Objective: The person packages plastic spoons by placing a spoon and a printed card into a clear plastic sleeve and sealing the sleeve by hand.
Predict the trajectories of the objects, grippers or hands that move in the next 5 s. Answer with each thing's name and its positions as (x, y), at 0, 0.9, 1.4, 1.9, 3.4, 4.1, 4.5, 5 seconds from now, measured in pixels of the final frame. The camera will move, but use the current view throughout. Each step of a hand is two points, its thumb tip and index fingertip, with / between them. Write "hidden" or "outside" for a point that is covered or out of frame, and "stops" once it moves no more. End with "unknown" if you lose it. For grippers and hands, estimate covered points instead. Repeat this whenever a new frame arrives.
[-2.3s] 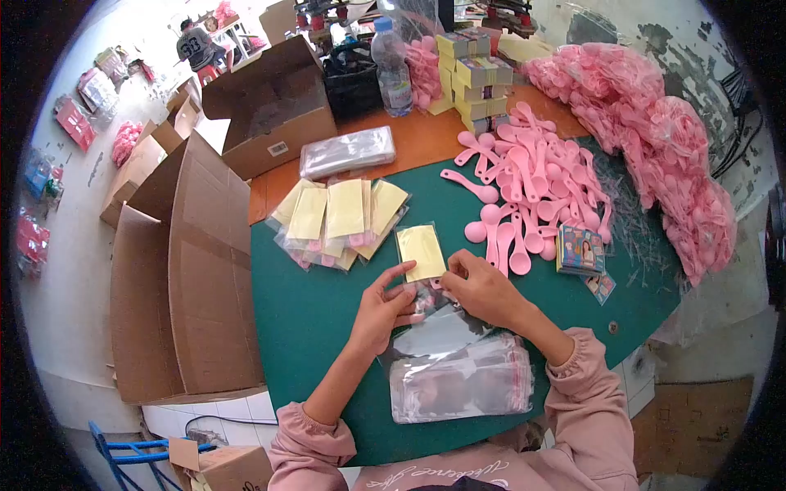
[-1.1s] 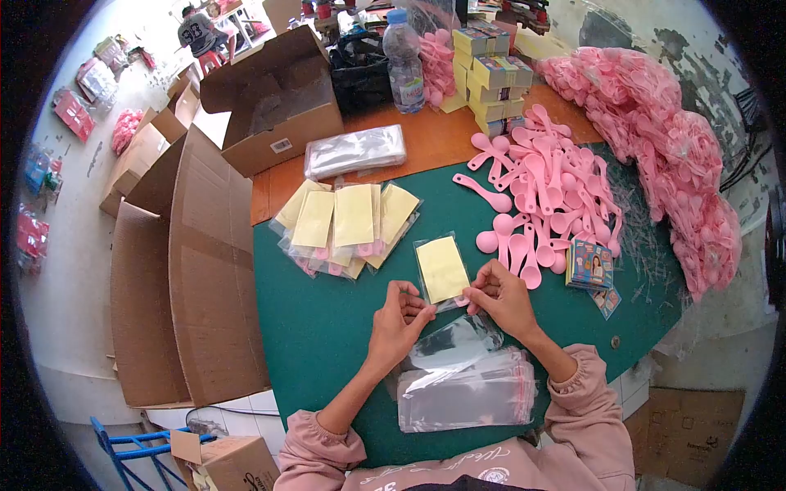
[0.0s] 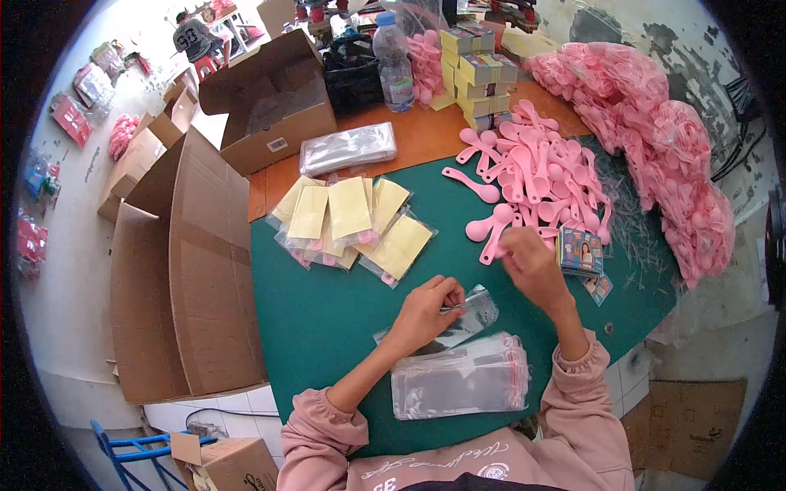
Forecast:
clear plastic sleeve: (452, 319) (446, 302) (448, 313) (452, 312) (440, 315) (451, 319) (473, 292) (454, 240)
pink plastic spoon: (506, 254) (503, 269) (497, 264) (474, 289) (430, 321) (449, 327) (460, 300) hidden
printed card with yellow back: (581, 250) (581, 250) (581, 250) (581, 250) (515, 260) (482, 305) (476, 291) (451, 224)
left hand: (460, 314)/(458, 298) (445, 279)/(438, 267) (454, 293)/(446, 265) (461, 292)/(464, 293) (464, 274)/(473, 283) (475, 305)/(470, 262) (432, 297)/(447, 260) (432, 283)/(421, 260)
right hand: (499, 265)/(492, 253) (513, 249)/(517, 244) (517, 244)/(520, 238) (489, 261)/(495, 245) (538, 252)/(538, 248) (475, 310)/(484, 296) (494, 290)/(502, 282) (463, 294)/(460, 271)

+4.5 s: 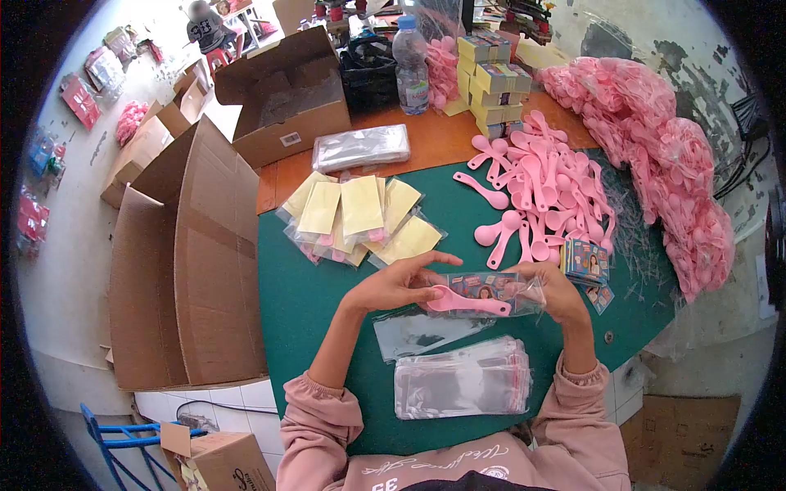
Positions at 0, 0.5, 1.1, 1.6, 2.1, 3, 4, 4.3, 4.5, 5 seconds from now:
clear plastic sleeve: (481, 295) (464, 243) (463, 245) (459, 247) (460, 250) (462, 257) (374, 202) stops
pink plastic spoon: (467, 302) hidden hidden (468, 260) (473, 277) (475, 284) hidden hidden hidden hidden
printed card with yellow back: (484, 293) (462, 227) (461, 231) (457, 234) (460, 242) (462, 253) (372, 197) stops
clear plastic sleeve: (424, 333) (424, 333) (424, 333) (424, 333) (424, 333) (424, 333) (450, 306) (457, 316) (445, 295) (443, 301)
pink plastic spoon: (504, 238) (504, 238) (504, 238) (504, 238) (504, 238) (504, 238) (510, 266) (501, 282) (500, 285) (502, 269)
left hand: (442, 297)/(458, 262) (441, 284)/(429, 261) (444, 291)/(428, 258) (441, 280)/(445, 274) (447, 279)/(458, 275) (449, 283)/(442, 280) (454, 291)/(456, 273) (466, 293)/(460, 283) (459, 282)/(453, 273) (461, 289)/(463, 274)
right hand: (502, 293)/(510, 286) (472, 296)/(470, 273) (461, 302)/(466, 292) (527, 292)/(530, 285) (479, 296)/(480, 272) (483, 278)/(489, 272) (517, 255)/(519, 241) (512, 262)/(515, 246) (510, 264)/(514, 252) (527, 254)/(534, 239)

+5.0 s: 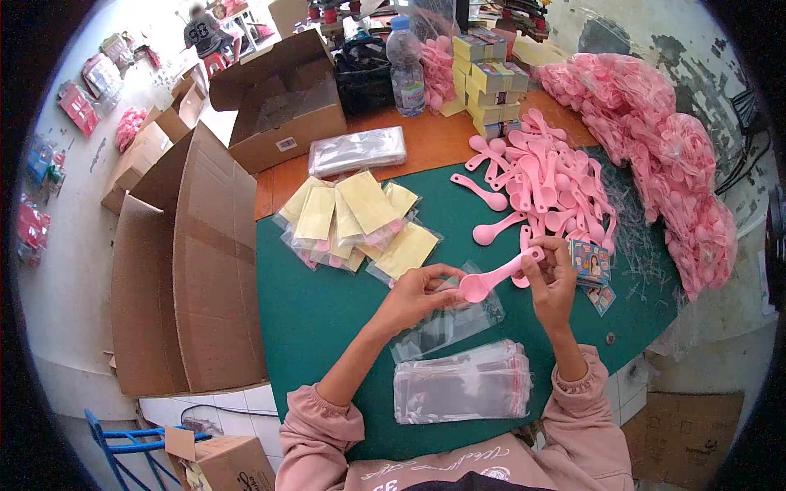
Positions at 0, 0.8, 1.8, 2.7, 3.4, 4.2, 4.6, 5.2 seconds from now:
clear plastic sleeve: (440, 307) (460, 303) (440, 312) (474, 302) (453, 247) (446, 246) stops
pink plastic spoon: (500, 274) (446, 316) (433, 316) (474, 310) (471, 258) hidden hidden hidden
printed card with yellow back: (591, 261) (591, 261) (510, 277) (478, 295) (449, 230) stops
left hand: (459, 294)/(461, 278) (469, 267)/(483, 280) (464, 275)/(470, 283) (453, 322)/(467, 268) (447, 268)/(439, 247) (444, 287)/(428, 252) (440, 286)/(425, 250) (444, 284)/(442, 253)
right hand: (526, 258)/(533, 242) (543, 268)/(532, 255) (534, 266)/(544, 259) (503, 293)/(513, 285) (478, 281)/(478, 255) (456, 305)/(459, 294) (452, 312)/(455, 300) (461, 302)/(459, 286)

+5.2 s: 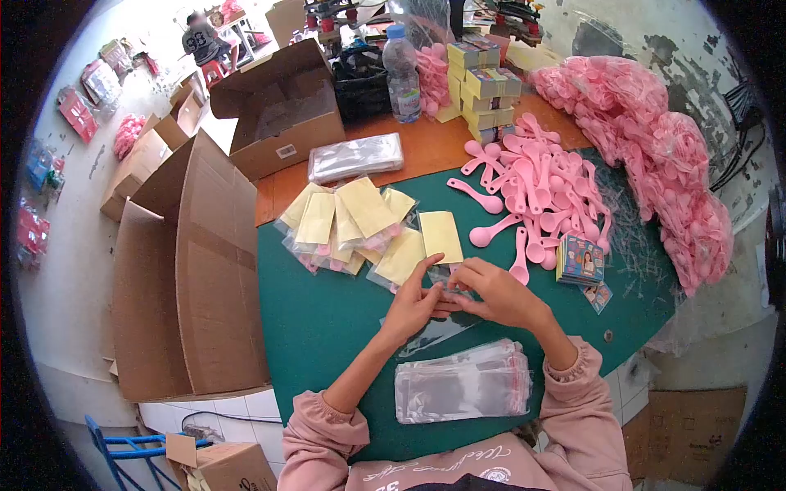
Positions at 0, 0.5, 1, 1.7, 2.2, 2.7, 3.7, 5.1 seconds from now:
pink plastic spoon: hidden hidden (454, 261) (462, 271) (463, 275) (447, 271) hidden hidden
bunch of yellow-backed spoon packets: (351, 230) (351, 230) (351, 230) (351, 230) (351, 230) (351, 230) (358, 239) (140, 155)
left hand: (442, 285)/(440, 255) (440, 288)/(437, 255) (443, 276)/(457, 275) (438, 283)/(431, 281) (438, 278)/(431, 269) (423, 259)/(413, 230) (340, 226)/(353, 226) (113, 170)/(127, 122)
right hand: (459, 302)/(457, 286) (454, 304)/(453, 295) (575, 201)/(586, 183) (471, 274)/(471, 274) (470, 265)/(477, 258) (460, 271)/(459, 246) (368, 232)/(381, 209) (479, 228)/(459, 215)

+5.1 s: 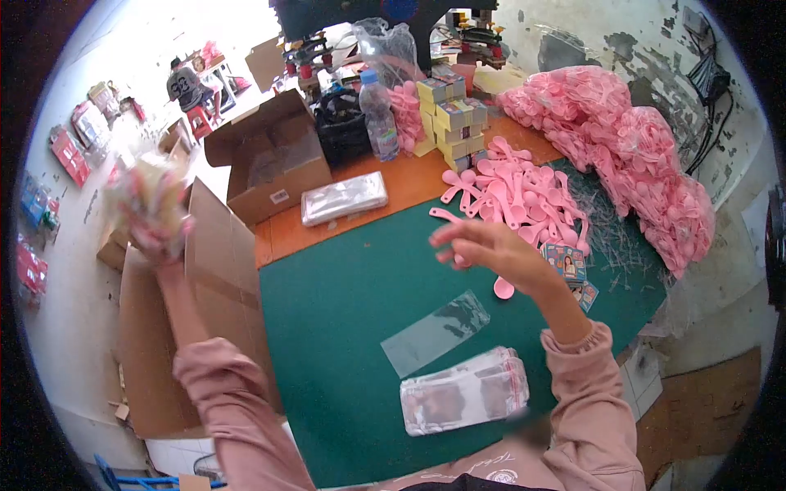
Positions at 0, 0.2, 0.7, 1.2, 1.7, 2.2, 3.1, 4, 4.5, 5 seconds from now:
bunch of yellow-backed spoon packets: (150, 203) (137, 243) (169, 264) hidden hidden hidden hidden hidden hidden hidden
clear plastic sleeve: (435, 334) (435, 334) (435, 334) (435, 334) (435, 334) (448, 338) (450, 313) (451, 308) (446, 320) (457, 323)
pink plastic spoon: (477, 248) (477, 248) (477, 248) (477, 248) (477, 248) (474, 251) (472, 285) (436, 327) (434, 331) (438, 340)
printed card with yellow back: (565, 263) (565, 263) (565, 263) (565, 263) (565, 263) (565, 263) (565, 263) (561, 252) (502, 275) (475, 313)
left hand: (125, 216)/(135, 171) (125, 246)/(136, 215) (159, 271)/(162, 271) (158, 278)/(161, 281) (196, 215)/(190, 199) (460, 315)/(455, 295) (456, 292)/(462, 293) (452, 279)/(465, 291) (460, 288)/(469, 302) (468, 304)/(468, 312)
right hand: (455, 248)/(439, 240) (518, 276)/(503, 269) unknown

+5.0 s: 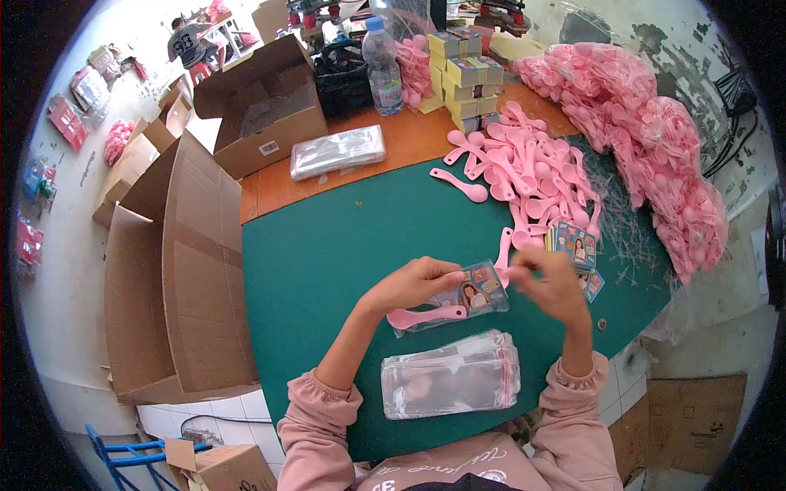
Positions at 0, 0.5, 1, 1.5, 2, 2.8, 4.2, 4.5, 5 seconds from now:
clear plastic sleeve: (450, 298) (446, 293) (442, 290) (440, 289) (437, 290) (435, 304) (425, 260) (426, 260) (428, 266)
pink plastic spoon: (426, 315) (420, 309) (417, 307) (413, 305) (412, 305) (413, 317) (444, 273) stops
printed card with yellow back: (470, 290) (461, 281) (457, 278) (455, 275) (452, 277) (452, 294) (423, 246) stops
left hand: (464, 279)/(463, 287) (452, 268)/(453, 280) (449, 264)/(453, 277) (445, 263)/(448, 275) (445, 263)/(445, 277) (455, 280)/(458, 256) (418, 300)/(396, 261) (422, 299)/(403, 259) (423, 294)/(436, 287)

